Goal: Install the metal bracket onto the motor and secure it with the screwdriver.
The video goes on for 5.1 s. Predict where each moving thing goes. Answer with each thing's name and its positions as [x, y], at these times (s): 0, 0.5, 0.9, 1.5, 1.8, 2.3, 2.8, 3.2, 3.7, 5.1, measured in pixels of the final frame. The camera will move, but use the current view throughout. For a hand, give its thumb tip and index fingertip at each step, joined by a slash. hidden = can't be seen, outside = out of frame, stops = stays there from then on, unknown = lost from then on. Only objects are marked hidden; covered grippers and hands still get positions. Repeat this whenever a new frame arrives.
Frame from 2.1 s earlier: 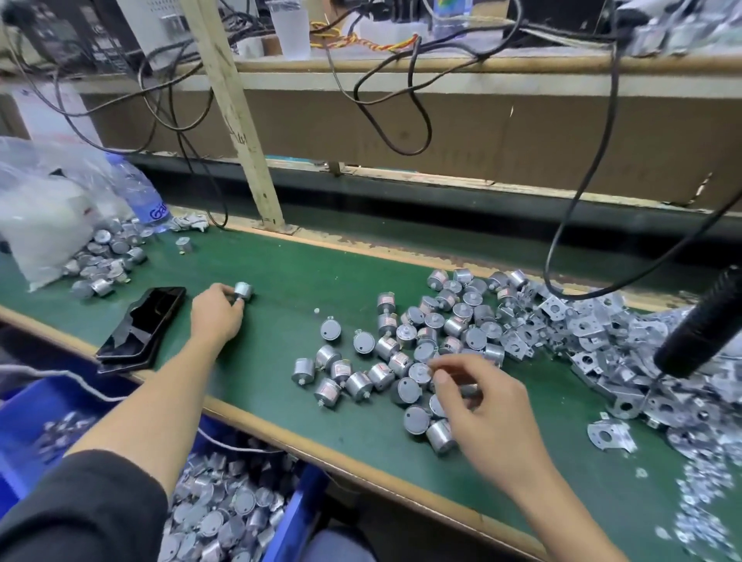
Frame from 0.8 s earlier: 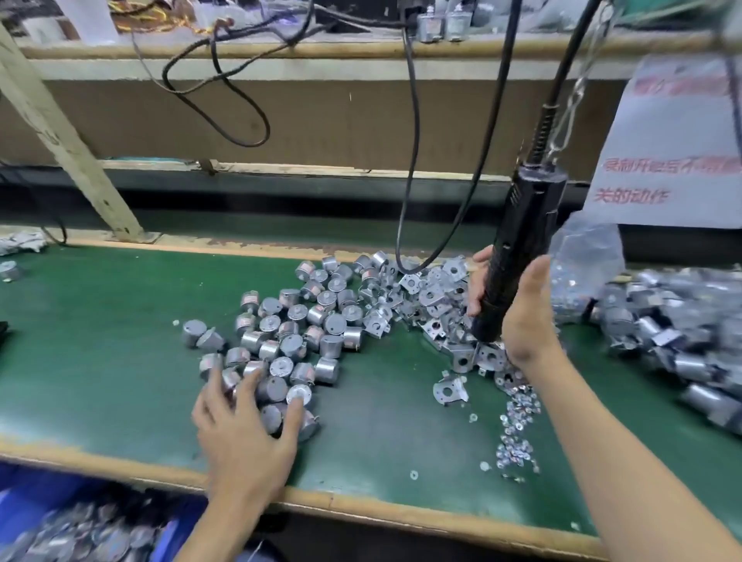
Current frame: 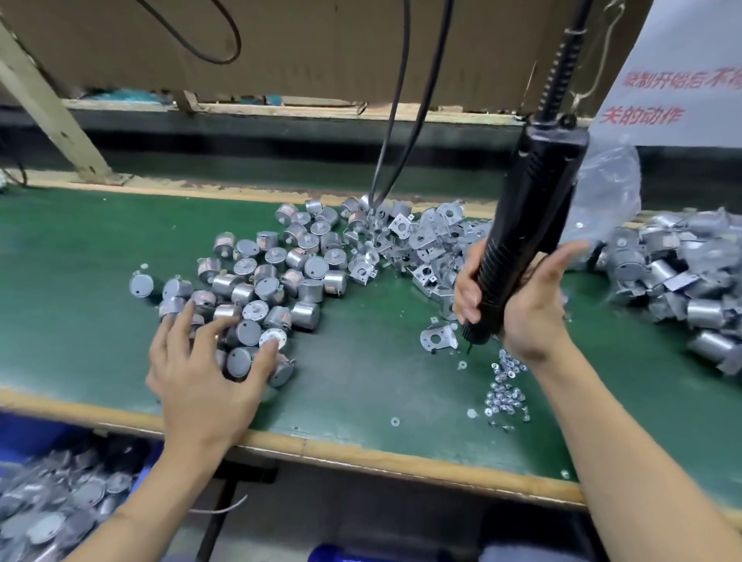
black electric screwdriver: [524, 229] [537, 231] [633, 247] [728, 262] [729, 259] [738, 246] outside [726, 261] [679, 289] [526, 279]
silver cylindrical motor: [279, 370] [279, 370] [279, 370] [279, 370] [279, 370] [279, 370] [279, 370] [279, 370] [279, 370] [303, 374]
left hand: [272, 342]/[234, 324] [293, 353]/[253, 339] [342, 373]/[299, 341] [497, 322]/[530, 307] [449, 280]/[477, 264] [581, 363]/[559, 347] [600, 366]/[561, 299] [550, 427]/[513, 335] [548, 473]/[497, 364] [320, 394]/[296, 373]
right hand: [570, 231]/[461, 277] [591, 216]/[482, 267] [682, 243]/[555, 263] outside/[619, 275] outside/[621, 275] outside/[631, 259] outside/[635, 265] outside/[612, 273] [699, 281]/[567, 289] [562, 285]/[465, 304]

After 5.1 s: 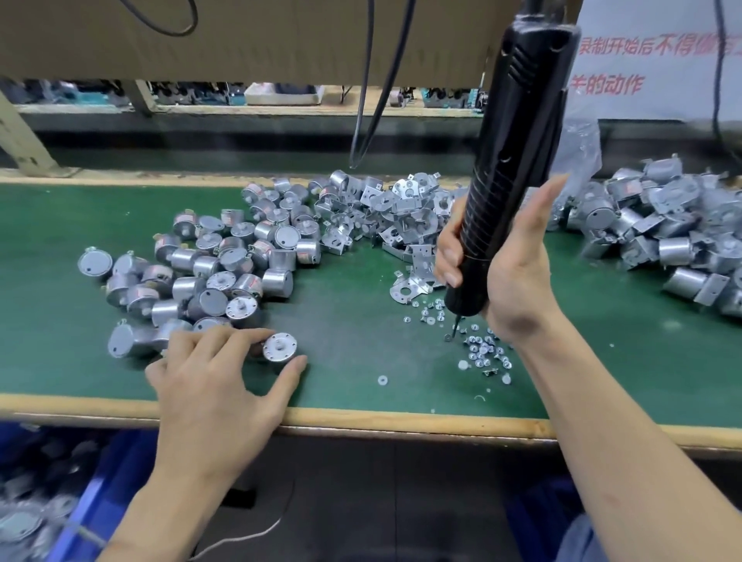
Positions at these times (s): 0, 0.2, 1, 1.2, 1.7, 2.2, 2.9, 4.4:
black electric screwdriver: [512, 168] [507, 169] [512, 179] [512, 181] [508, 178] [509, 181] [491, 177] [470, 122]
silver cylindrical motor: [279, 350] [289, 352] [306, 353] [308, 353] [311, 353] [353, 344] [388, 345] [388, 345]
metal mounting bracket: [408, 289] [408, 289] [408, 289] [408, 289] [408, 289] [408, 289] [408, 290] [383, 328]
left hand: [299, 356]/[271, 340] [309, 364]/[283, 343] [319, 364]/[295, 346] [314, 369]/[304, 339] [318, 366]/[310, 343] [382, 349]/[340, 342] [389, 294]/[408, 279] [352, 333]/[362, 326]
right hand: [547, 182]/[449, 231] [544, 178]/[445, 231] [549, 184]/[449, 230] [548, 186]/[449, 227] [542, 178]/[445, 221] [545, 179]/[449, 225] [530, 172]/[436, 222] [514, 127]/[402, 187]

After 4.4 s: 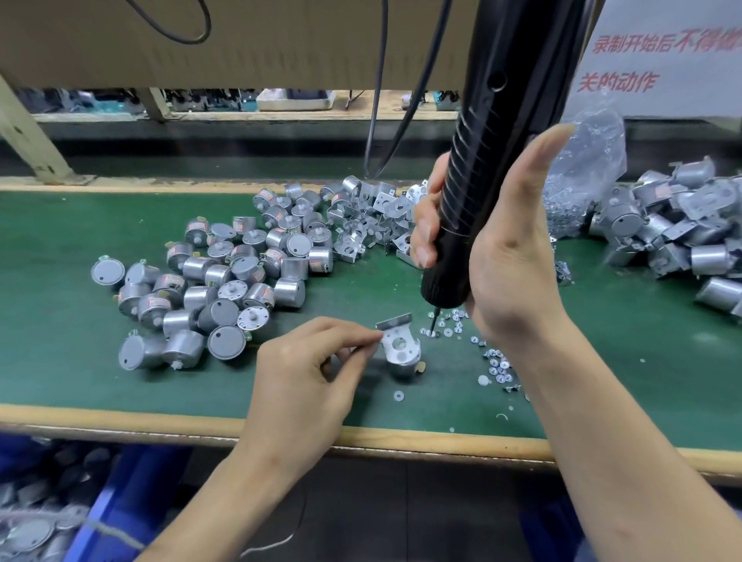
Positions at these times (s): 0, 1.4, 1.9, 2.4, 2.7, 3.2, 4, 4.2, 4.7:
black electric screwdriver: [501, 127] [452, 159] [451, 162] [450, 165] [528, 100] [553, 155] [541, 172] [542, 173] [523, 127]
left hand: [367, 346]/[378, 339] [411, 371]/[402, 328] [415, 372]/[391, 341] [418, 373]/[390, 341] [417, 373]/[391, 343] [412, 353]/[400, 333] [423, 374]/[403, 333] [420, 376]/[405, 332] [416, 376]/[401, 334]
right hand: [551, 133]/[424, 196] [500, 187]/[387, 238] unknown

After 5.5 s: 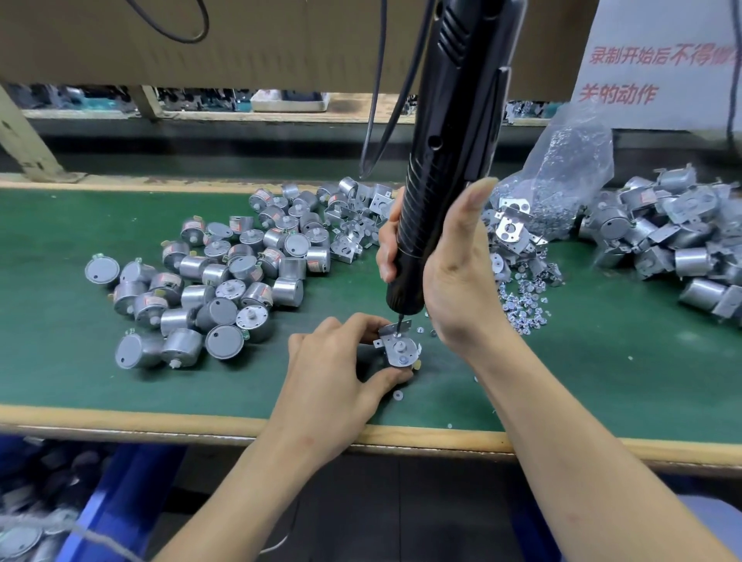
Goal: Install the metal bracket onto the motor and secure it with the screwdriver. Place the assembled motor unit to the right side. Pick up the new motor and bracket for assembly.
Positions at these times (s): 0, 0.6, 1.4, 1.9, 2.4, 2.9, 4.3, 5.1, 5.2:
black electric screwdriver: [452, 139] [421, 149] outside outside outside [545, 62] hidden [541, 176] [547, 172]
silver cylindrical motor: [401, 356] [401, 356] [409, 324] outside hidden hidden hidden hidden hidden
metal mounting bracket: [400, 346] [400, 348] [405, 316] outside hidden hidden hidden hidden hidden
silver cylindrical motor: [224, 343] [224, 343] [224, 343] [262, 341] [299, 338] [335, 336] [370, 349] [372, 349] [376, 348]
left hand: [414, 371]/[396, 331] [414, 367]/[394, 329] [420, 343]/[401, 299] [325, 328]/[287, 297] [230, 367]/[204, 340] [340, 346]/[322, 328] [382, 359]/[375, 340] [386, 357]/[375, 340] [394, 357]/[378, 339]
right hand: [477, 175]/[386, 223] [451, 169]/[370, 232] [421, 273]/[450, 286] outside outside [424, 253]/[445, 182] [521, 190]/[432, 248] [498, 196]/[425, 254] [497, 192]/[425, 253]

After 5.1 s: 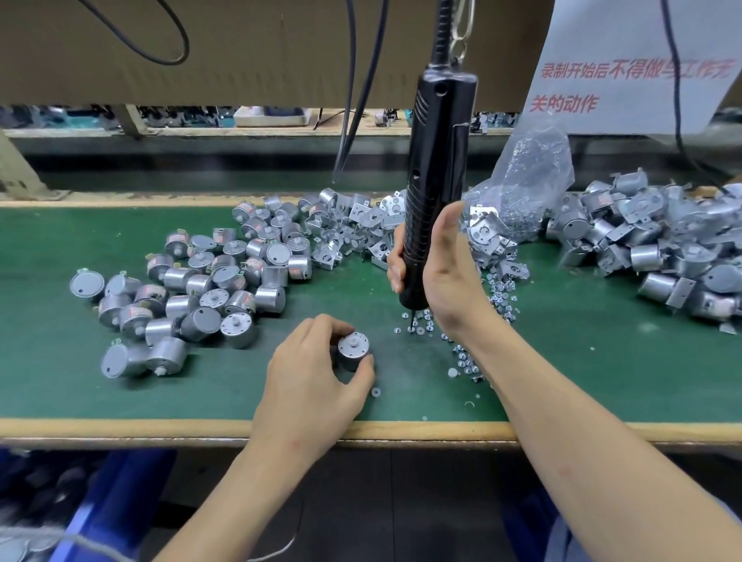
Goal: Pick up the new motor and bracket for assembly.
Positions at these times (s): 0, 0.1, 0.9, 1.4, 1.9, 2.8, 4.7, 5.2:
black electric screwdriver: [436, 188] [438, 185] [562, 109] [566, 104] [547, 115] [463, 153] hidden [347, 188]
silver cylindrical motor: [352, 350] [356, 349] [363, 351] stops
metal mounting bracket: hidden hidden hidden hidden [333, 306] [329, 328] [364, 342] [365, 344]
left hand: [365, 357]/[353, 341] [372, 357]/[356, 340] [426, 251]/[434, 205] [360, 275]/[369, 257] [335, 294]/[331, 289] [331, 333]/[320, 306] [367, 363]/[365, 322] [366, 361]/[364, 324]
right hand: [452, 203]/[396, 258] [451, 199]/[395, 256] [515, 136]/[496, 157] [509, 137]/[486, 163] [545, 109]/[461, 178] [487, 156]/[417, 206] unknown

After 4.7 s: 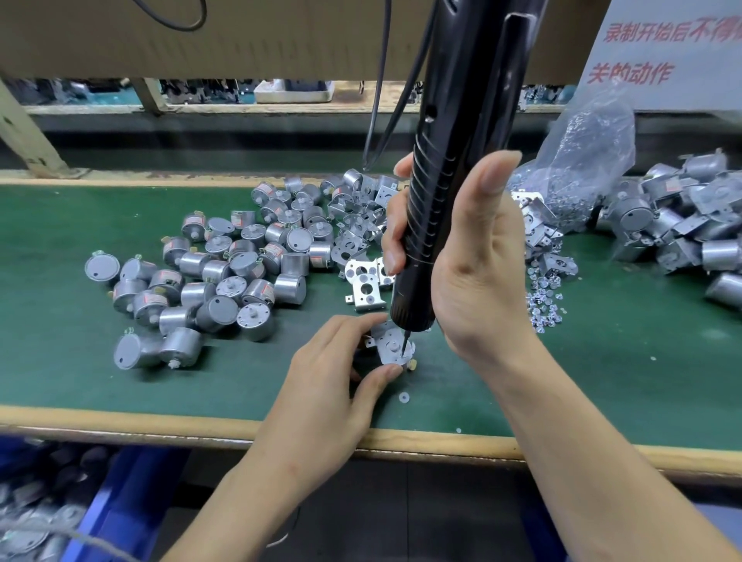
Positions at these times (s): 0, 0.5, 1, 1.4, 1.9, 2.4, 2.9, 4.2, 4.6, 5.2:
black electric screwdriver: hidden [441, 153] [423, 152] [427, 150] [545, 119] [543, 170] [545, 170] [564, 153] [556, 157] [541, 161]
left hand: [394, 365]/[393, 320] [393, 363]/[392, 321] [399, 368]/[391, 335] [400, 365]/[388, 329] [405, 366]/[389, 323] [394, 346]/[392, 335] [414, 373]/[397, 326] [408, 371]/[393, 326] stops

